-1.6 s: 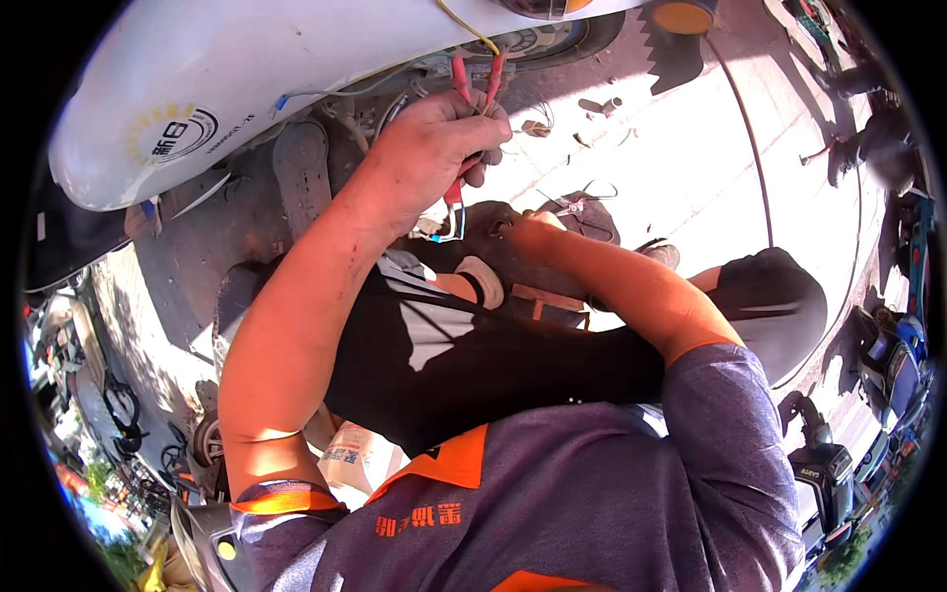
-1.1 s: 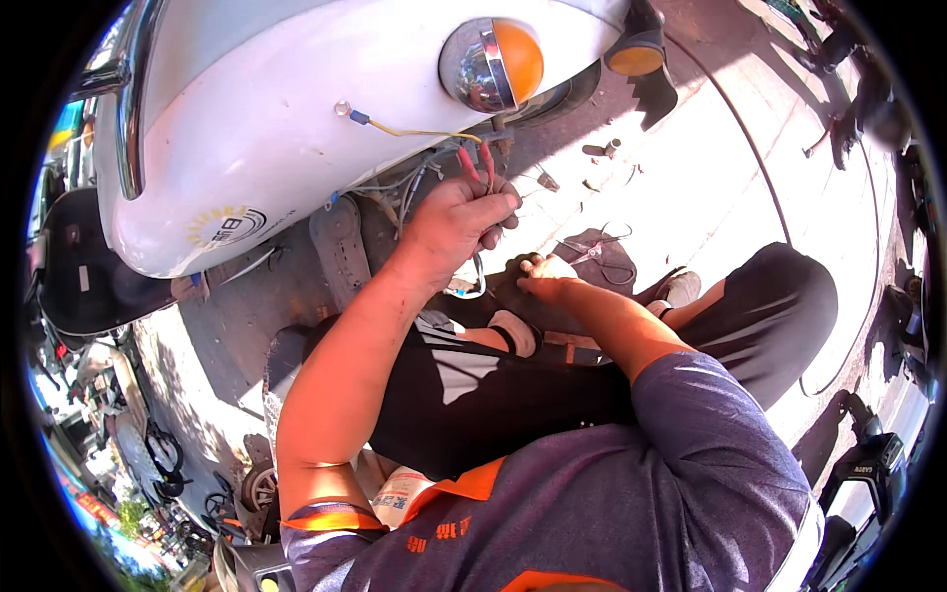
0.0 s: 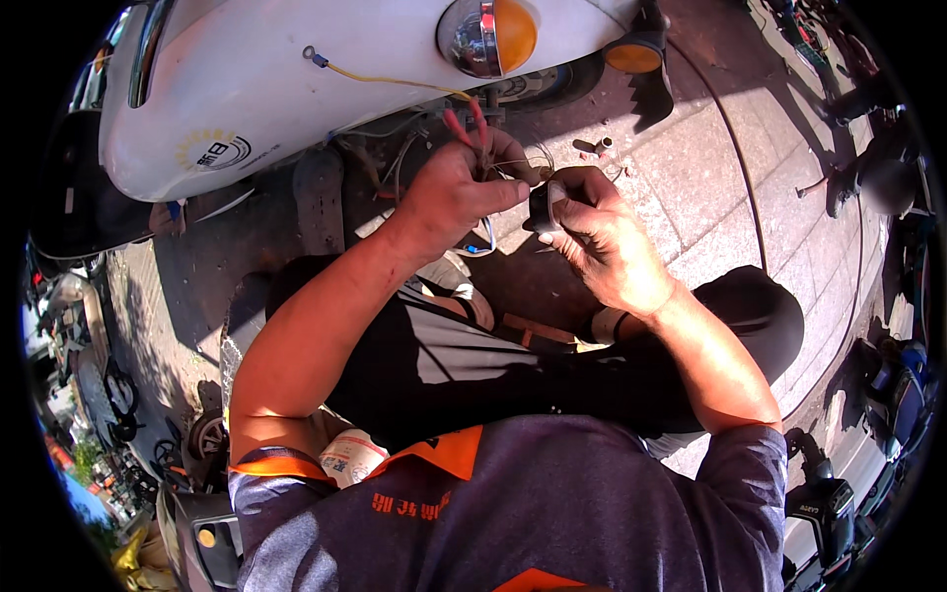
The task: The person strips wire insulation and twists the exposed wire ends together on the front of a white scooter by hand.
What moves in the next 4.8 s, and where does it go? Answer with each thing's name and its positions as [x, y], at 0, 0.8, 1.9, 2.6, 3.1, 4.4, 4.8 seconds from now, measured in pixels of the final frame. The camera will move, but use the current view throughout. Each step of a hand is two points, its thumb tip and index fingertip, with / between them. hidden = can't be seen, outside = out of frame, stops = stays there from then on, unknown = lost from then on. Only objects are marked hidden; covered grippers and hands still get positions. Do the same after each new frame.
wire bundle with red sleeves and ring terminals: [482, 154] [501, 173] [473, 164] [482, 186] [476, 185] [504, 214] [503, 212]
black electrical tape roll: [546, 206] [543, 223] [554, 211] [546, 190] [534, 197] [535, 220] [541, 224]
left hand: [529, 187]/[526, 173] [524, 209]/[515, 186] [529, 181]/[523, 177] [547, 217]/[543, 208] [527, 217]/[531, 205] [527, 241]/[518, 233] [527, 245]/[504, 241]
right hand: [552, 236]/[545, 215] [560, 251]/[548, 224] [566, 229]/[550, 218] [560, 213]/[552, 172] [551, 237]/[540, 184] [561, 237]/[563, 214] [564, 220]/[568, 207]

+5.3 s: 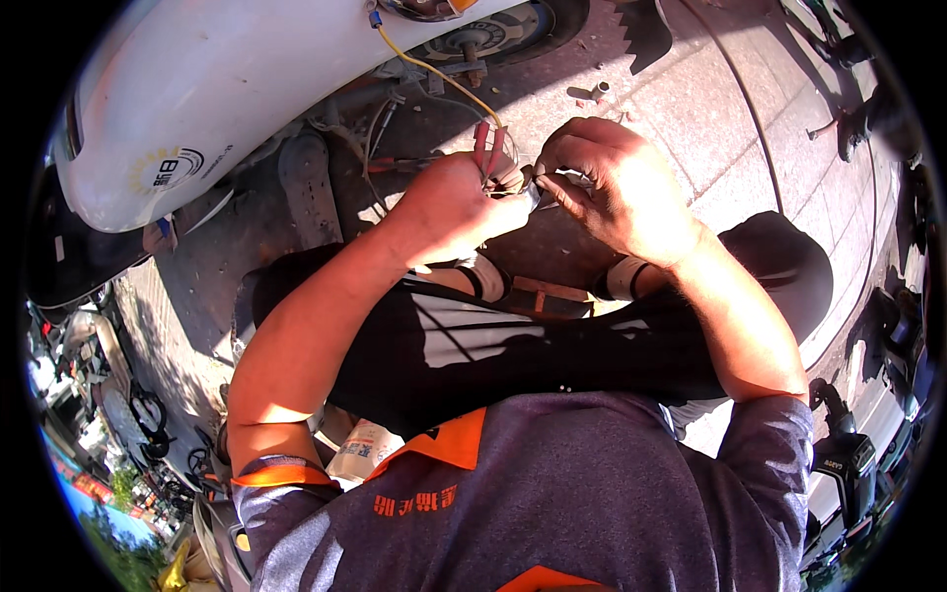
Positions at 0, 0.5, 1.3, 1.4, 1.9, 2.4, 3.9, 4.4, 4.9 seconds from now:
wire bundle with red sleeves and ring terminals: [491, 172] [470, 159] [457, 144] [455, 141] [458, 133] [490, 133] [469, 134] stops
black electrical tape roll: [528, 191] [528, 164] [552, 159] [550, 160] [552, 148] [601, 98] [511, 139] [523, 126] [521, 125]
left hand: [520, 208]/[494, 214] [517, 183]/[508, 189] [492, 150]/[498, 169] [487, 145]/[496, 165] [497, 135]/[500, 157] [515, 155]/[515, 152] [499, 147]/[493, 142] stops
right hand: [550, 186]/[555, 166] [568, 131]/[550, 142] [564, 163]/[546, 161] [563, 170]/[544, 170] [559, 159]/[553, 159] [609, 96]/[587, 93] [519, 158]/[509, 157] [520, 152]/[519, 145] [524, 150]/[524, 145]

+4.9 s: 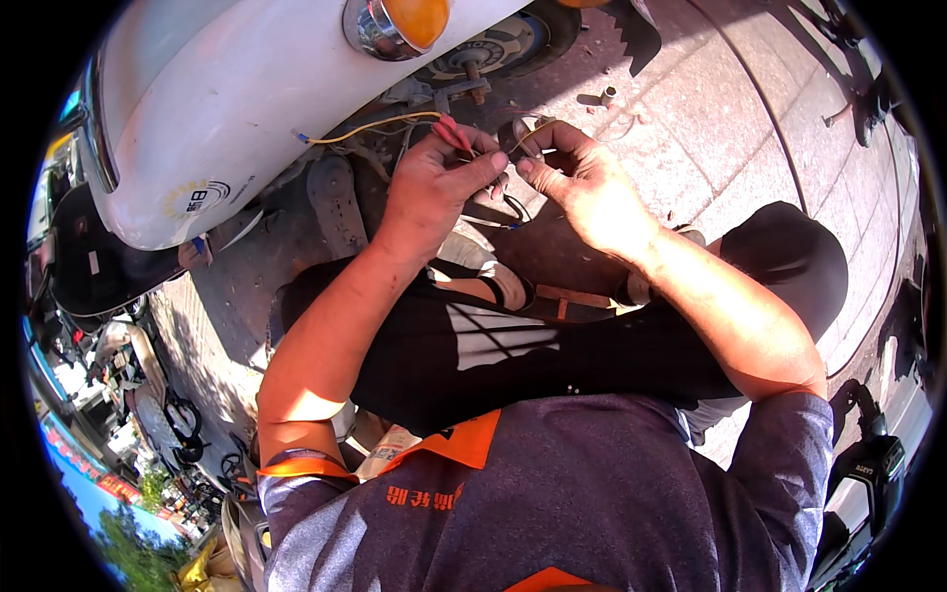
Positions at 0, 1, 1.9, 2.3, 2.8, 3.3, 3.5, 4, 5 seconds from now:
wire bundle with red sleeves and ring terminals: [471, 151] [471, 156] [470, 162] [470, 159] [465, 175] [462, 165] [463, 166] [474, 167] [470, 143]
black electrical tape roll: [518, 139] [518, 142] [519, 137] [514, 156] [520, 173] [507, 149] [510, 152] [517, 145] [523, 142]
left hand: [503, 159]/[495, 152] [501, 160]/[495, 157] [503, 162]/[497, 152] [495, 164]/[485, 157] [497, 183]/[502, 176] [501, 184]/[518, 161] [508, 186]/[526, 159] [507, 181]/[500, 186] [508, 165]/[496, 156]
right hand: [522, 163]/[523, 159] [521, 165]/[525, 160] [525, 165]/[528, 157] [520, 161]/[536, 173] [529, 206]/[512, 163] [527, 173]/[513, 160] [529, 171]/[513, 159] [521, 169]/[535, 161] [548, 164]/[538, 141]

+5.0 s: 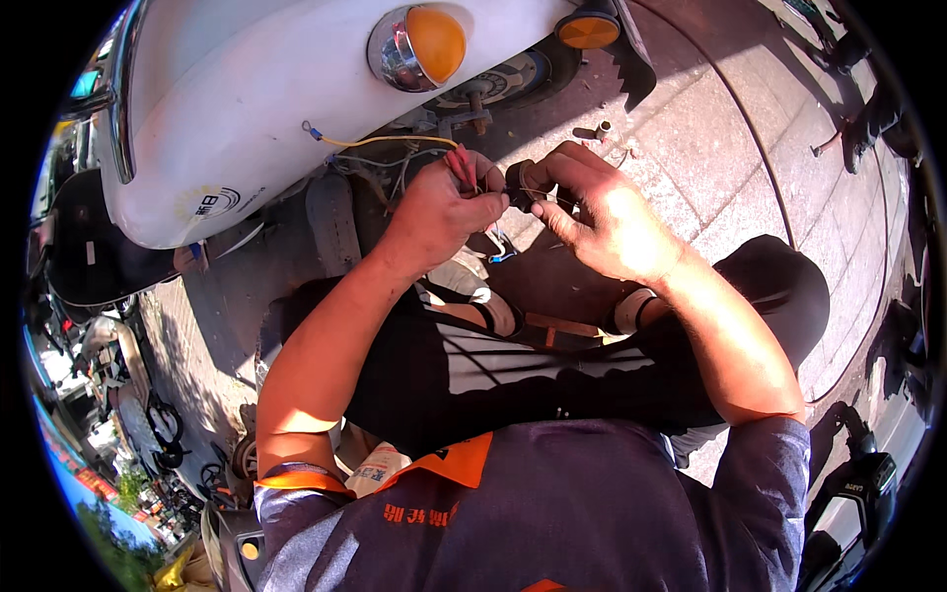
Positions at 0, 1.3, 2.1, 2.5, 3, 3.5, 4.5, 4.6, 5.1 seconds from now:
wire bundle with red sleeves and ring terminals: [473, 182] [489, 204] [462, 184] [470, 188] [478, 193] [489, 197] [488, 204] [491, 206] [457, 192]
black electrical tape roll: [522, 184] [535, 225] [501, 182] [524, 174] [525, 172] [517, 176] [529, 235] [532, 233] [483, 197]
left hand: [507, 205]/[497, 195] [535, 227]/[513, 210] [500, 182]/[489, 183] [513, 180]/[495, 188] [523, 201]/[509, 193] [512, 207]/[509, 187] [513, 232]/[514, 215] [511, 228]/[511, 210] [485, 204]/[487, 188]
right hand: [545, 205]/[536, 184] [539, 220]/[539, 207] [533, 207]/[534, 199] [534, 199]/[544, 186] [536, 197]/[547, 185] [535, 189]/[545, 180] [534, 209]/[534, 206] [533, 206]/[533, 203] [526, 211]/[527, 206]

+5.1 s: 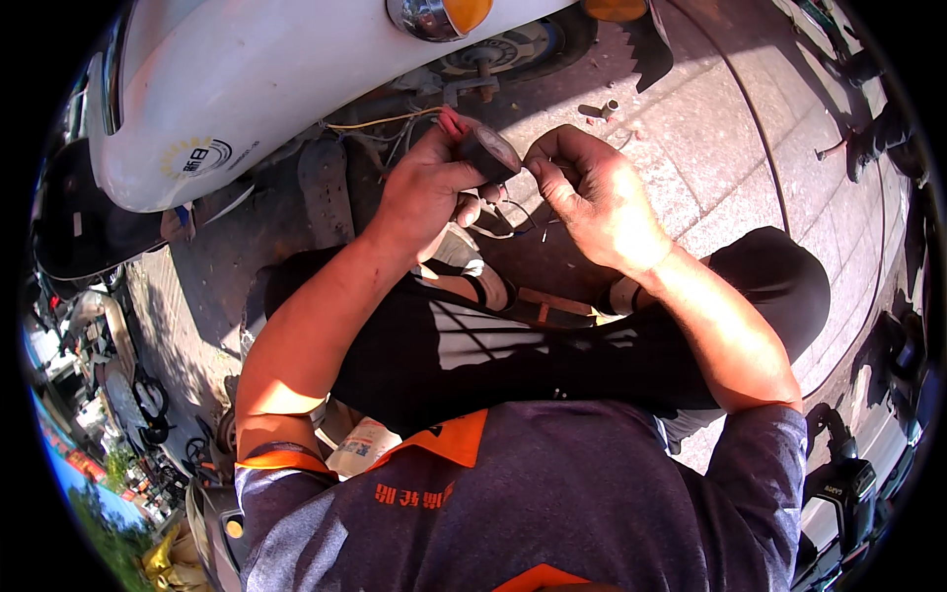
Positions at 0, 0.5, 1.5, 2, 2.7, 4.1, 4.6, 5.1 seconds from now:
wire bundle with red sleeves and ring terminals: [465, 145] [481, 149] [503, 159] [506, 157] [496, 133] [484, 149] [528, 159] [572, 152]
black electrical tape roll: [491, 152] [509, 146] [525, 169] [554, 211] [541, 172] hidden [574, 228] hidden
left hand: [494, 160]/[496, 143] [497, 156]/[497, 162] [515, 172]/[505, 184] [533, 179]/[524, 186] [531, 151]/[522, 159] [512, 145]/[509, 164] [563, 173]/[554, 182] [604, 173]/[592, 185]
right hand: [536, 170]/[537, 165] [538, 176]/[542, 173] [545, 178]/[538, 160] [555, 166]/[559, 156] [559, 194]/[569, 169] [495, 284]/[496, 273] [571, 255]/[565, 225] [577, 208]/[582, 199]

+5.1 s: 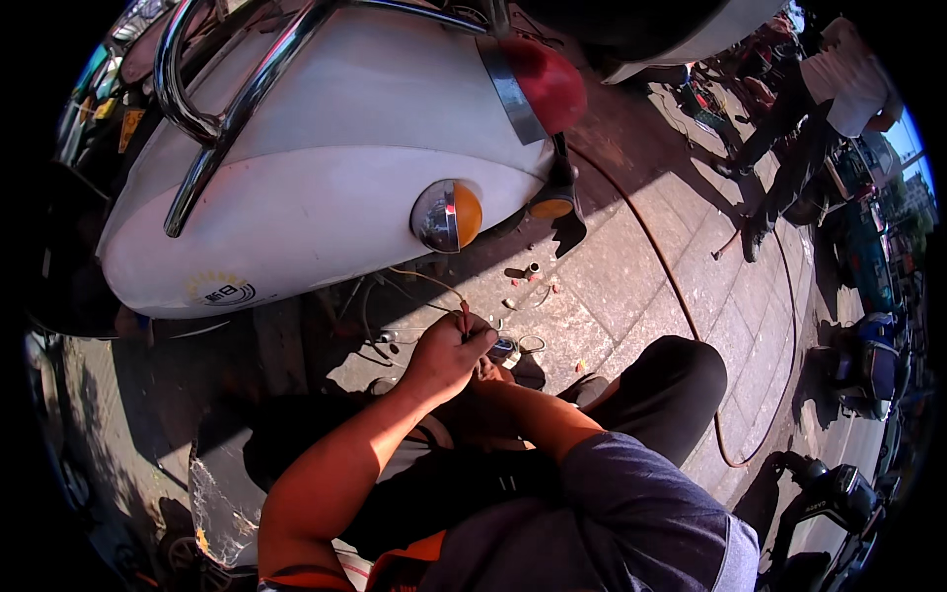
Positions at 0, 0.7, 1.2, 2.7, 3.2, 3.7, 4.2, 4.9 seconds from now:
wire bundle with red sleeves and ring terminals: [468, 326] [405, 335] [418, 339] [401, 337] [402, 343] [404, 345] [406, 343] [407, 334]
left hand: [493, 336]/[485, 347] [425, 336]/[431, 342] [428, 346]/[442, 332] [417, 338]/[415, 327] [427, 345]/[421, 335] [426, 346]/[426, 336] [427, 347]/[427, 337] [432, 331]/[431, 318]
right hand: [462, 366]/[465, 358] [491, 384]/[484, 372] [483, 332]/[470, 304] [460, 344]/[458, 324] [459, 338]/[451, 342] [455, 339]/[450, 336] [456, 337]/[454, 334] [468, 321]/[468, 320]

